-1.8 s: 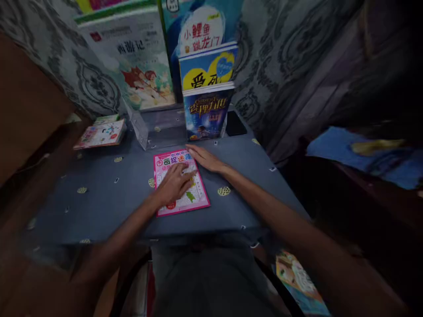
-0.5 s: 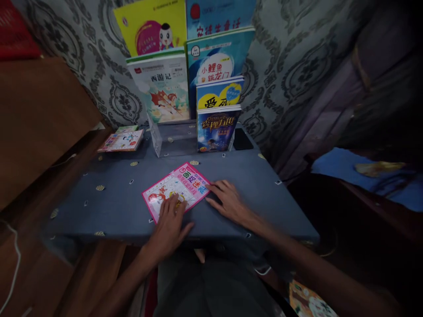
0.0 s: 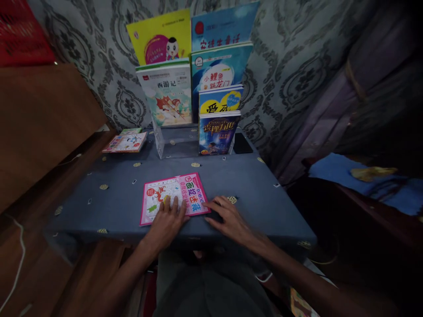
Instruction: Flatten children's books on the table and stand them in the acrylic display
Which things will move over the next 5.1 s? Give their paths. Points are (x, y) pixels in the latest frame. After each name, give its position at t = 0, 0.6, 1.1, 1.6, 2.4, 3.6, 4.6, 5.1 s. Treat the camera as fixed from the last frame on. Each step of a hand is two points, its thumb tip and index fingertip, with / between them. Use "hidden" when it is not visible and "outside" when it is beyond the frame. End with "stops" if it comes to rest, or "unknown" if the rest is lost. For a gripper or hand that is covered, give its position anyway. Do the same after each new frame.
pink children's picture book: (174, 198) (175, 191) (192, 165) (195, 179) (198, 185) (198, 183) (202, 186) (199, 188)
left hand: (185, 216)/(185, 201) (177, 203)/(173, 208) (164, 178)/(167, 175) (183, 176)/(180, 175) (198, 173)/(206, 162) (181, 167)/(189, 161) (187, 184)/(183, 184) (177, 182)/(177, 184)
right hand: (207, 216)/(200, 205) (195, 185)/(190, 180) (209, 163)/(210, 160) (206, 172)/(207, 171) (207, 177)/(212, 176) (174, 208)/(167, 200) (232, 195)/(220, 193) (227, 187)/(217, 184)

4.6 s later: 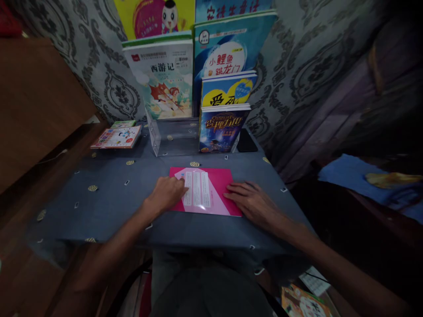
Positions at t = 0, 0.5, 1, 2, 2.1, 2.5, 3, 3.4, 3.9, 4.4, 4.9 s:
pink children's picture book: (202, 190) (198, 192) (201, 191) (201, 191) (202, 190) (193, 171) (189, 185) stops
left hand: (185, 188)/(180, 187) (174, 185)/(174, 187) (186, 181)/(186, 178) (186, 179)/(184, 172) (187, 179)/(184, 172) (175, 164)/(172, 151) (172, 188)/(174, 184) (173, 182)/(180, 178) (176, 177)/(181, 171) stops
right hand: (234, 201)/(221, 198) (229, 191)/(218, 187) (192, 180)/(188, 168) (216, 176)/(215, 166) (216, 176)/(216, 165) (213, 170)/(207, 165) (212, 184)/(204, 182) (200, 184)/(191, 178) (207, 176)/(207, 165) (206, 211)/(206, 190) (206, 219)/(205, 189)

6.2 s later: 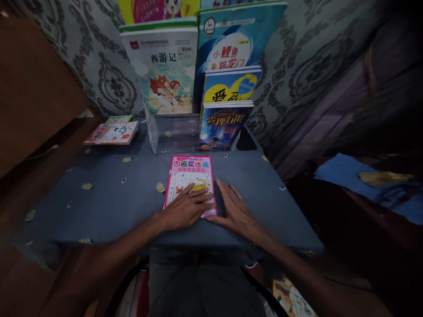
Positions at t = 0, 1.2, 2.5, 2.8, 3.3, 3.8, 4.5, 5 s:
pink children's picture book: (190, 185) (191, 186) (179, 183) (180, 182) (180, 182) (179, 186) (179, 185) (180, 176)
left hand: (203, 211)/(215, 207) (179, 173)/(179, 164) (209, 186)/(204, 180) (206, 179)/(201, 180) (207, 181)/(202, 182) (178, 180)/(178, 174) (179, 221)/(187, 191) (192, 206)/(195, 189)
right hand: (206, 215)/(218, 180) (201, 171)/(203, 158) (215, 158)/(209, 155) (216, 157)/(209, 154) (218, 156)/(211, 154) (209, 164)/(203, 159) (206, 166)/(200, 157) (198, 161)/(193, 154)

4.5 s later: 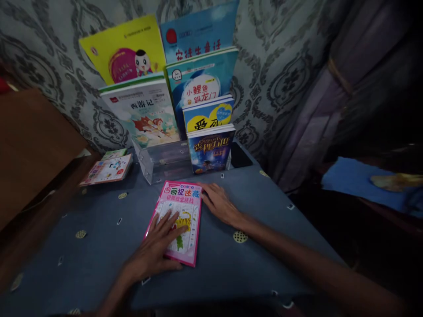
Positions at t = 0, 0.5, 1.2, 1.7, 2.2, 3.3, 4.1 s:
pink children's picture book: (176, 219) (176, 207) (176, 207) (179, 209) (177, 210) (165, 205) (130, 194)
left hand: (181, 266)/(186, 226) (192, 244)/(194, 221) (188, 240)/(192, 225) (171, 216)/(167, 202) (158, 197)/(155, 196) (140, 206)/(154, 199) (112, 211)/(122, 203)
right hand: (201, 194)/(194, 184) (193, 188)/(188, 180) (196, 204)/(190, 194) (191, 222)/(188, 199) (190, 217)/(187, 198) (183, 200)/(181, 194) (155, 92)/(147, 69)

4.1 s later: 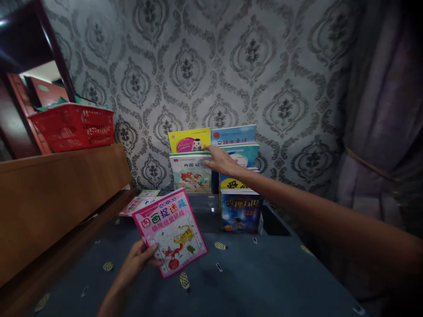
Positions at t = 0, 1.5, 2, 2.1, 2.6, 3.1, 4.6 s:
pink children's picture book: (172, 232) hidden (184, 148) (185, 147) (190, 149) stops
right hand: (204, 161)/(201, 148) (203, 160)/(204, 149) (205, 157)/(203, 150) (205, 153)/(203, 147) (208, 148)/(200, 145) (207, 147)/(201, 145) (204, 150)/(203, 152)

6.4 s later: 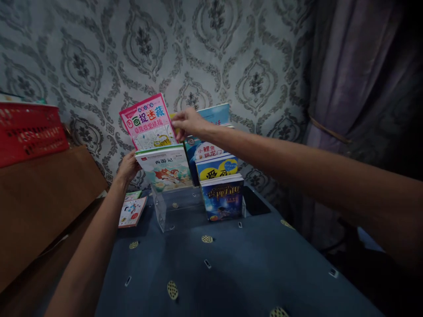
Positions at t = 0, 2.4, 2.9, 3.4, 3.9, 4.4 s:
pink children's picture book: (149, 126) (161, 137) (161, 140) (161, 142) stops
left hand: (144, 155)/(144, 151) (150, 158)/(151, 155) (152, 162)/(153, 159) (151, 165)/(152, 163) (147, 166)/(149, 162) (148, 158)/(149, 154)
right hand: (168, 125)/(168, 126) (186, 142)/(180, 138) (182, 131)/(173, 126) (183, 132)/(176, 129) (183, 136)/(176, 134) (179, 137)/(175, 136)

